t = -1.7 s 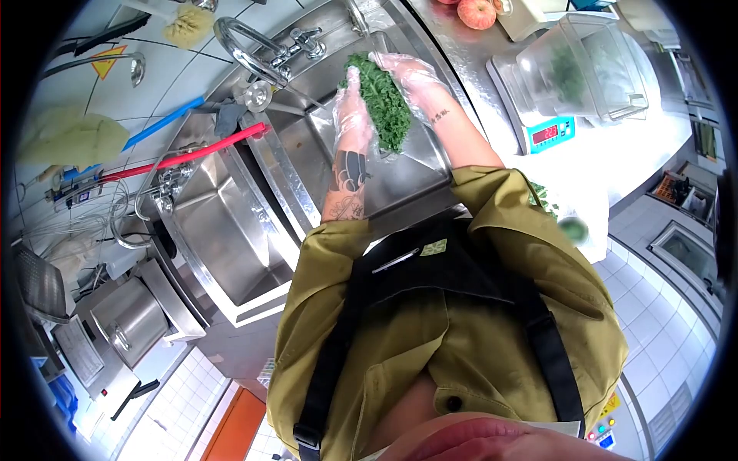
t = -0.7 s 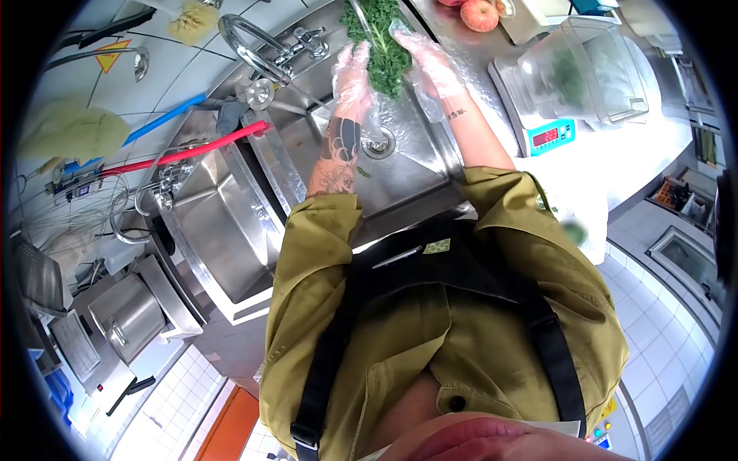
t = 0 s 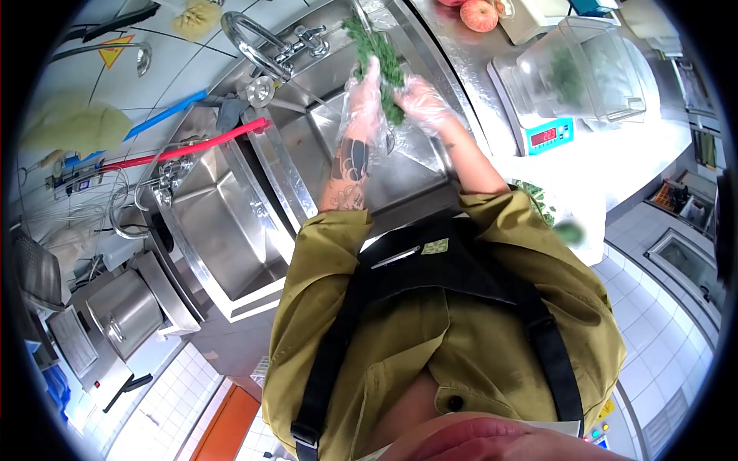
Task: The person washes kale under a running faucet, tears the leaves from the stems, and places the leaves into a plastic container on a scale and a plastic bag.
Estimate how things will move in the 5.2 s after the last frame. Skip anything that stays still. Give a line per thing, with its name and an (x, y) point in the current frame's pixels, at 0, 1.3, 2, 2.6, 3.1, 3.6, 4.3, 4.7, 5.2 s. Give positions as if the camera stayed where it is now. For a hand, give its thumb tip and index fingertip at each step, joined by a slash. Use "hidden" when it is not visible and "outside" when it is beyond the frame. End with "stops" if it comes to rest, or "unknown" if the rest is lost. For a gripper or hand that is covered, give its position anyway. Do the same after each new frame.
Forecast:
large curly kale leaf: (379, 63) (337, 153) (411, 172) (404, 163) (387, 154) (410, 144) (405, 114) (354, 85) (384, 75)
left hand: (373, 61)/(376, 66) (329, 171)/(334, 153) (419, 188)/(412, 172) (435, 192)/(429, 172) (405, 157)/(399, 141) (434, 167)/(419, 146) (443, 155)/(433, 137) (385, 125)/(389, 109) (433, 121)/(430, 105)
right hand: (388, 90)/(389, 81) (654, 86)/(657, 77) (421, 195)/(425, 174) (441, 216)/(429, 186) (425, 186)/(419, 158) (429, 198)/(412, 181) (429, 201)/(411, 176) (509, 187)/(506, 176) (658, 101)/(666, 76)

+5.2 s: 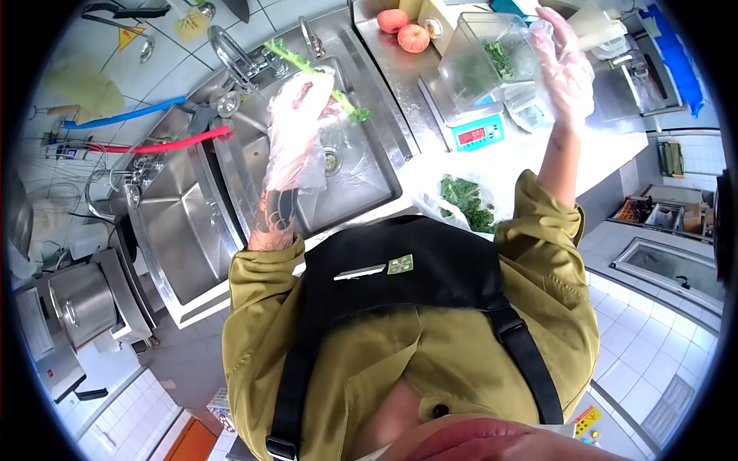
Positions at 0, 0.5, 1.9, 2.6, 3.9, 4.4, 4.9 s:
large curly kale leaf: (321, 81) (335, 77) (311, 165) stops
medium curly kale leaf: hidden hidden (473, 200) (518, 196) (278, 107) stops
white plastic bag of kale: (459, 196) (459, 196) (478, 206) (479, 206) (446, 146) stops
left hand: (327, 80)/(331, 75) (339, 79)/(339, 75) (436, 232)/(429, 225) (440, 213)/(444, 206) (261, 100)/(270, 99) (260, 103)/(261, 101) (256, 99)/(260, 97)
right hand: (529, 34)/(538, 15) (366, 118)/(369, 100) (473, 199)/(480, 186) (520, 209)/(525, 202) (279, 104)/(281, 101) stops

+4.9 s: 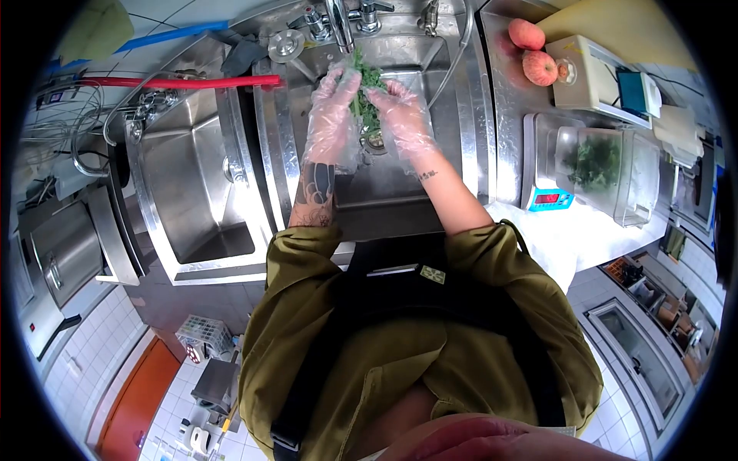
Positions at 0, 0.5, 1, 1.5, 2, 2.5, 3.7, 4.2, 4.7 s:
medium curly kale leaf: (364, 90) (338, 71) (324, 49) (348, 73) (359, 65) (343, 103) (449, 90) (436, 78) (464, 92)
left hand: (348, 74)/(350, 68) (317, 66)/(304, 59) (303, 45)/(285, 41) (320, 46)/(372, 46) (333, 35)/(392, 23) (331, 78)/(374, 67) (447, 56)/(430, 52) (404, 47)/(416, 48) (434, 49)/(455, 62)
right hand: (368, 92)/(369, 82) (393, 104)/(396, 92) (413, 103)/(406, 95) (414, 99)/(404, 92) (423, 99)/(411, 93) (435, 105)/(421, 100) (481, 105)/(475, 98) (483, 109)/(477, 101) (486, 110)/(481, 102)

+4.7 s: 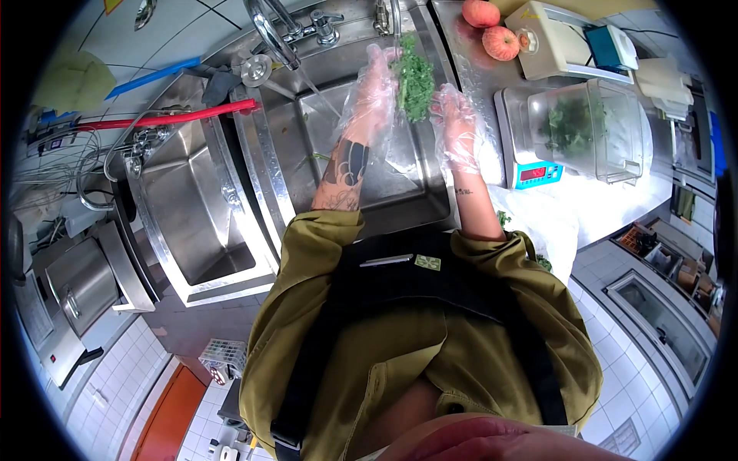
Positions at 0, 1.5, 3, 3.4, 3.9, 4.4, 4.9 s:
medium curly kale leaf: (414, 81) (428, 211) (510, 181) (487, 201) (503, 182) (506, 175) (548, 178)
left hand: (373, 47)/(402, 54) (435, 162)/(435, 155) (499, 206)/(499, 176) (503, 216)/(506, 198) (514, 174)/(497, 161) (505, 133)/(495, 149) (551, 136)/(538, 150)
right hand: (444, 93)/(440, 88) (417, 181)/(418, 161) (502, 194)/(513, 145) (520, 198)/(493, 191) (484, 209)/(494, 164) (557, 190)/(558, 171) (660, 159)/(661, 139)

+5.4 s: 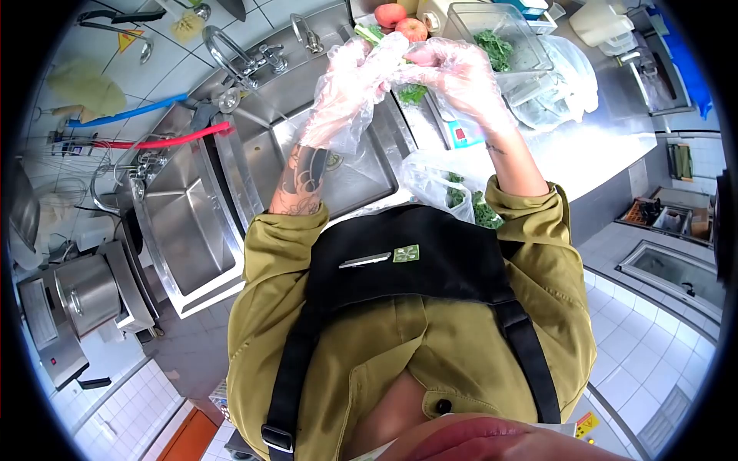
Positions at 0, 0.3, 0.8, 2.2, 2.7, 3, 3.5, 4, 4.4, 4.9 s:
medium curly kale leaf: (398, 69) (401, 68) (416, 23) (452, 5) (460, 14) (459, 13) (479, 51) (444, 34) (351, 156) (351, 156)
white plastic bag of kale: (454, 194) (454, 194) (454, 194) (454, 194) (454, 194) (454, 194) (454, 194) (454, 194) (454, 194) (471, 208)
left hand: (392, 52)/(392, 61) (392, 43)/(397, 54) (404, 11)/(408, 15) (446, 1)/(445, 8) (464, 11)/(468, 19) (456, 7)/(457, 17) (476, 29)/(482, 46) (440, 9)/(450, 40) (322, 117)/(307, 114) (450, 225)/(458, 217)
right hand: (409, 75)/(406, 60) (417, 66)/(416, 60) (516, 32)/(521, 21) (522, 24)/(522, 18) (497, 38)/(498, 30) (524, 33)/(527, 20) (503, 18)/(491, 12) (538, 26)/(535, 21) (557, 55)/(550, 47) (477, 217)/(476, 195)

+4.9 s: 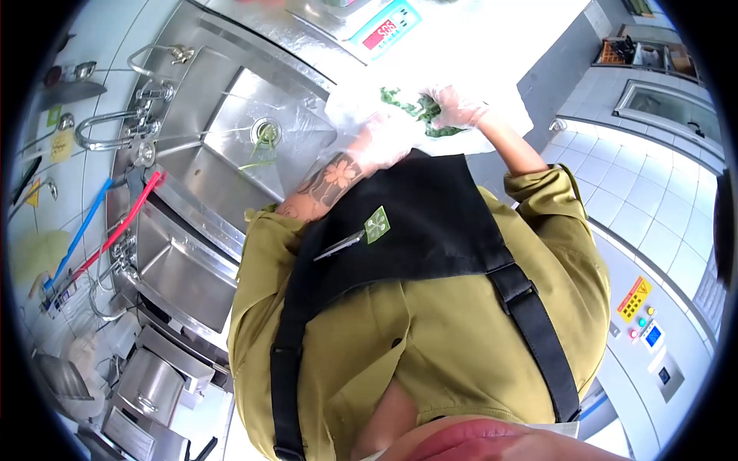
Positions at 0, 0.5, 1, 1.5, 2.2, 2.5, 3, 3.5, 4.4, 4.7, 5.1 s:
small kale sprig: (428, 108) (453, 65) (223, 123) (166, 129) (163, 143) (196, 85) (201, 100) (205, 122) (203, 129) (211, 135) (195, 116)
white plastic bag of kale: (421, 115) (426, 102) (347, 100) stops
left hand: (406, 144)/(411, 131) (388, 136)/(387, 135) (227, 142)/(225, 129) (164, 141)/(168, 131) (162, 153)/(164, 151) (191, 92)/(197, 86) (204, 111)/(205, 104) (204, 154)/(197, 134) (198, 144)/(203, 130) (192, 142)/(206, 124) (187, 112)/(196, 96)
right hand: (435, 120)/(422, 97) (464, 72)/(465, 63) (274, 100)/(253, 87) (247, 122)/(229, 118) (267, 91)/(250, 86) (278, 90)/(262, 83) (292, 90)/(282, 79) (220, 139)/(185, 111) (198, 128)/(202, 125) (224, 122)/(212, 122) outside

